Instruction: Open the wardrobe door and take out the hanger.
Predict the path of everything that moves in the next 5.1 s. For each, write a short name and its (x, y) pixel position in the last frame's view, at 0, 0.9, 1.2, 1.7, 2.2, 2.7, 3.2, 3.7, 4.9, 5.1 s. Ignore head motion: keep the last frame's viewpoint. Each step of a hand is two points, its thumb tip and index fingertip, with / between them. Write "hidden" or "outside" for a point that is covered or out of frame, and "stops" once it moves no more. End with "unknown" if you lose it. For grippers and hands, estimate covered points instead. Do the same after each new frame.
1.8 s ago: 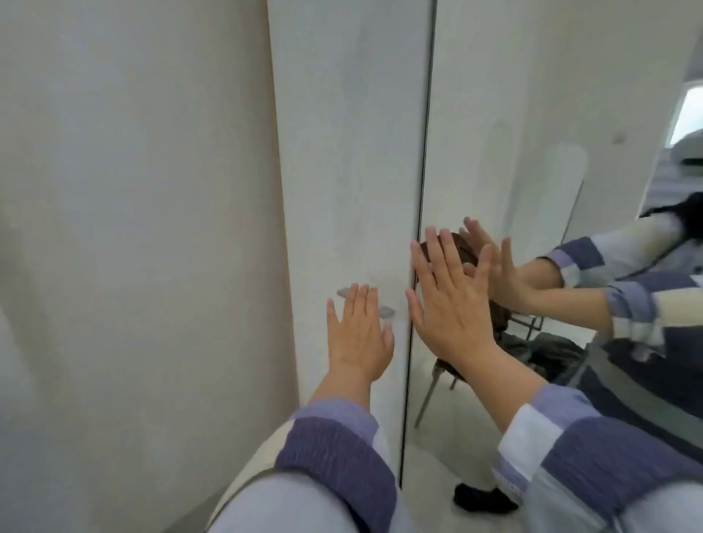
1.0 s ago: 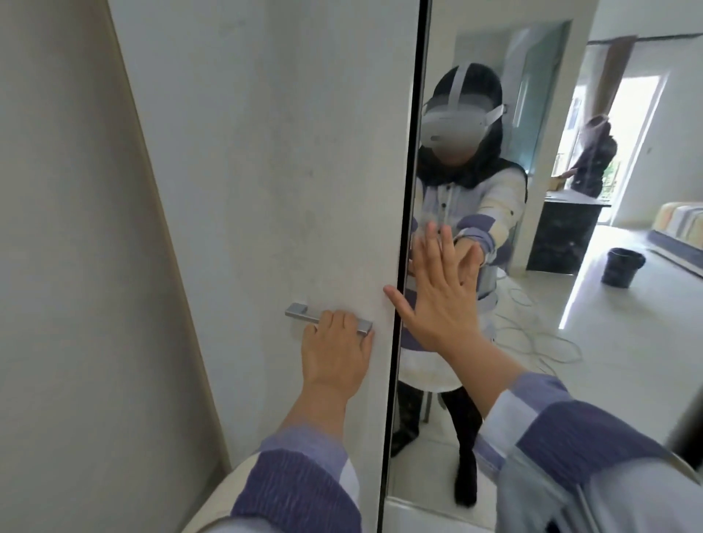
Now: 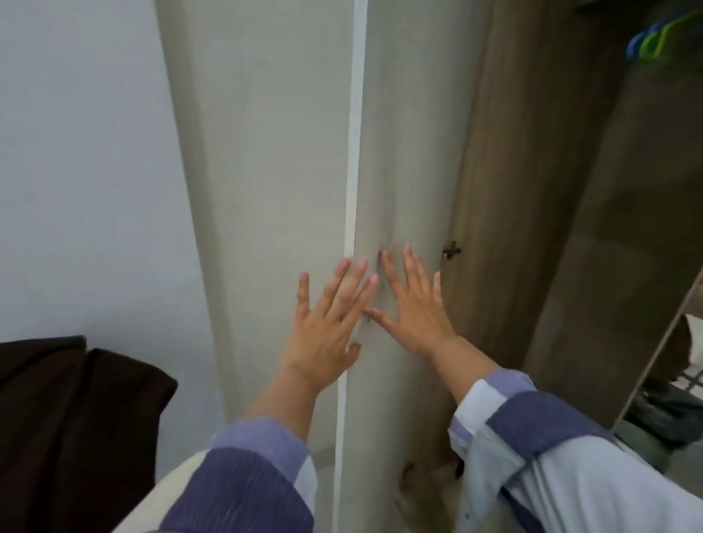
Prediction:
white wardrobe door: (404, 220) (362, 180) (361, 184) (458, 57) stops
blue plastic hanger: (639, 42) (639, 42) (639, 42) (639, 42) (639, 42) (686, 34) (684, 28) (681, 11) (599, 66) (588, 112)
green plastic hanger: (665, 35) (665, 35) (665, 35) (665, 35) (665, 35) (689, 21) (696, 28) outside outside outside
left hand: (354, 347)/(367, 270) (306, 251)/(300, 202) (304, 256)/(301, 202) (375, 184)/(383, 143) (598, 51)/(583, 19) (642, 46)/(651, 55) (661, 31)/(676, 61) outside/(658, 15) (573, 89)/(575, 109) (559, 149)/(557, 166)
right hand: (364, 304)/(386, 250) (342, 252)/(340, 207) (343, 254)/(341, 209) (444, 205)/(437, 173) (693, 52)/outside (666, 47)/(662, 60) (676, 50)/(672, 70) (698, 36)/(700, 63) (618, 81)/(693, 92) (573, 104)/(583, 125)

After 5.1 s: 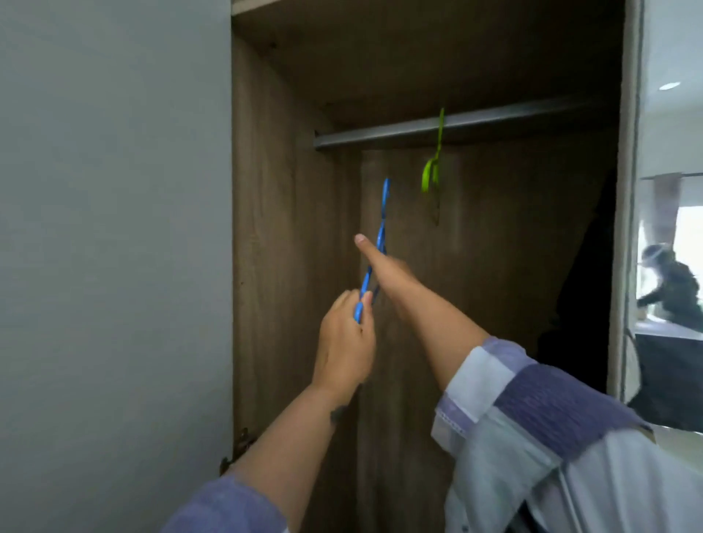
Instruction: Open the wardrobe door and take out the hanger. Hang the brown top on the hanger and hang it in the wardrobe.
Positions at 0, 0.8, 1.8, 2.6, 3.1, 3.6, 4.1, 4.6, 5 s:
blue plastic hanger: (378, 247) outside hidden hidden hidden hidden hidden hidden hidden
right hand: (357, 237)/(367, 257) outside unknown

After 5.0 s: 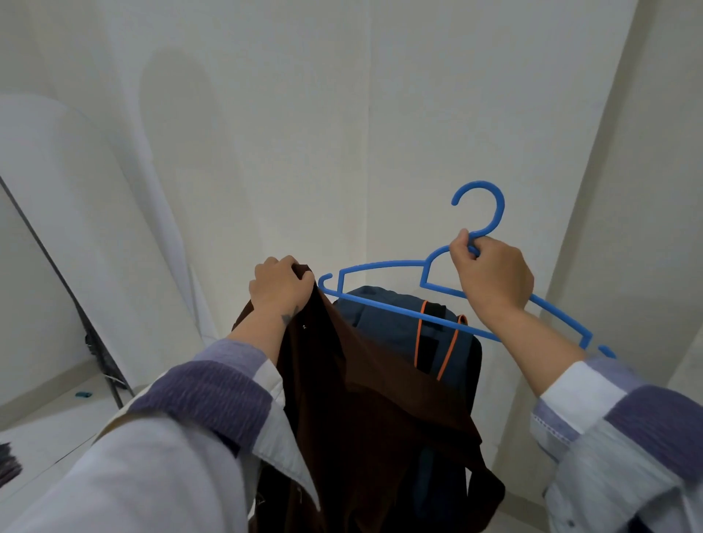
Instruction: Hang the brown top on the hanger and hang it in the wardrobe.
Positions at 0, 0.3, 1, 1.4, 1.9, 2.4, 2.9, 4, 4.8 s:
blue plastic hanger: (448, 284) (436, 290) (439, 313) (454, 318) (562, 317) outside outside outside outside
brown top: (362, 412) (368, 419) (371, 433) (368, 476) (468, 527) outside outside outside outside
left hand: (304, 269)/(297, 268) (319, 259)/(321, 262) (380, 243)/(379, 252) (334, 254)/(330, 287) (536, 274)/(473, 270) outside outside outside outside
right hand: (466, 230)/(468, 269) (455, 236)/(452, 273) (444, 242)/(438, 286) (478, 243)/(480, 302) (605, 239)/(573, 257) outside outside unknown

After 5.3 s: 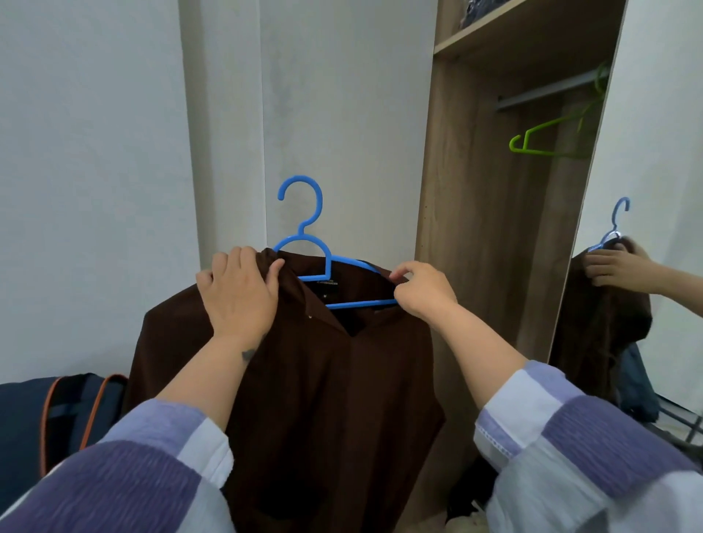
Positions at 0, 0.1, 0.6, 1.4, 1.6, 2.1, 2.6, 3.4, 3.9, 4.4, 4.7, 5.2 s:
blue plastic hanger: (304, 262) (311, 260) (359, 263) (389, 270) (387, 270) (398, 280) (436, 254) (513, 211) (576, 169) (643, 82) (633, 85) (623, 99)
green plastic hanger: (560, 134) (560, 134) (560, 134) (560, 134) (560, 134) (560, 134) (560, 134) (560, 134) (549, 130) (576, 122) (548, 111) (515, 112)
brown top: (319, 407) (329, 406) (356, 412) (372, 413) (370, 418) (402, 436) (457, 391) (551, 322) (571, 283) (605, 237) (600, 230) (575, 258)
left hand: (275, 258)/(253, 269) (281, 257)/(260, 268) (317, 254)/(297, 271) (305, 247)/(286, 264) (281, 252)/(268, 273) (348, 272)/(339, 280) (392, 244)/(384, 255) (477, 209)/(477, 217) (526, 143)/(513, 120) (543, 133)/(549, 138) (517, 127)/(521, 133) (490, 131)/(496, 137)
right hand: (402, 291)/(389, 275) (389, 279)/(383, 266) (381, 244)/(380, 251) (408, 254)/(408, 263) (413, 253)/(412, 260) (415, 263)/(417, 267) (496, 254)/(495, 261) (512, 215)/(502, 215) (530, 173)/(531, 172) (578, 112)/(593, 114) (577, 119)/(592, 119) (561, 141)/(582, 130)

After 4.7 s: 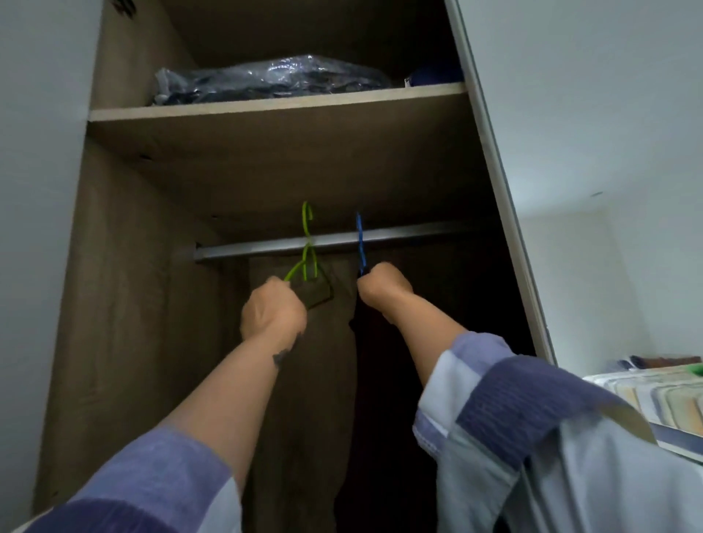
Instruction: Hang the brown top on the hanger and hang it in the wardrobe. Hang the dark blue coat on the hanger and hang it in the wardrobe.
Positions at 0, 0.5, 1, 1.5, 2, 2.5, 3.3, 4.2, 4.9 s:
green plastic hanger: (309, 266) (278, 260) (234, 359) outside hidden hidden hidden hidden hidden
brown top: (384, 418) (376, 474) outside stops
left hand: (278, 283)/(277, 293) (247, 286)/(249, 297) (186, 440)/(195, 462) outside unknown
right hand: (361, 280)/(366, 283) (354, 308)/(362, 295) (236, 347)/(237, 366) outside unknown

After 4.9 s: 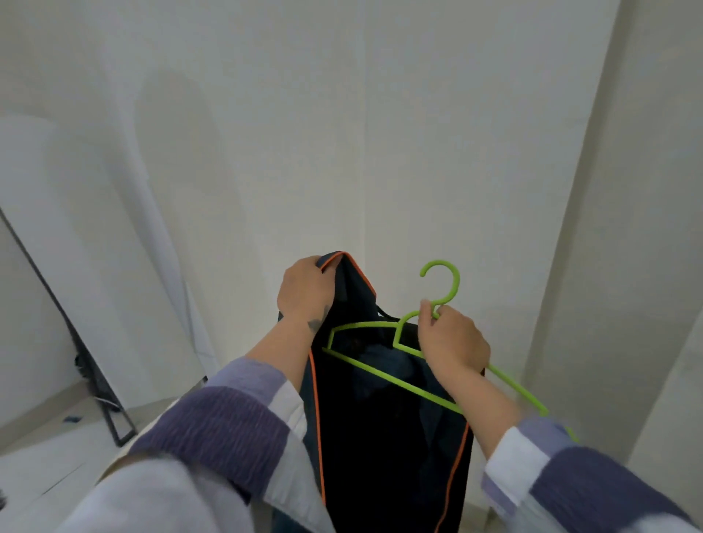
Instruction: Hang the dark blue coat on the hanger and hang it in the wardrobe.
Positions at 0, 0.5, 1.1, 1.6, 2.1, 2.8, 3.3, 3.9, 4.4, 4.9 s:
green plastic hanger: (412, 341) (380, 280) (391, 246) (373, 195) (400, 171) (661, 140) hidden outside outside outside
dark blue coat with orange zipper: (379, 418) (327, 385) (368, 365) (356, 369) (361, 368) (427, 390) (479, 421) (467, 433) (489, 437) (588, 454)
left hand: (331, 252)/(333, 275) (281, 247)/(280, 262) (378, 229)/(349, 189) (341, 184)/(305, 189) (359, 165)/(318, 174) (586, 119)/(480, 153) unknown
right hand: (430, 297)/(434, 324) (412, 243)/(402, 266) (401, 190)/(399, 228) (399, 277)/(426, 252) (444, 390)/(464, 338) outside/(698, 420) outside outside outside unknown

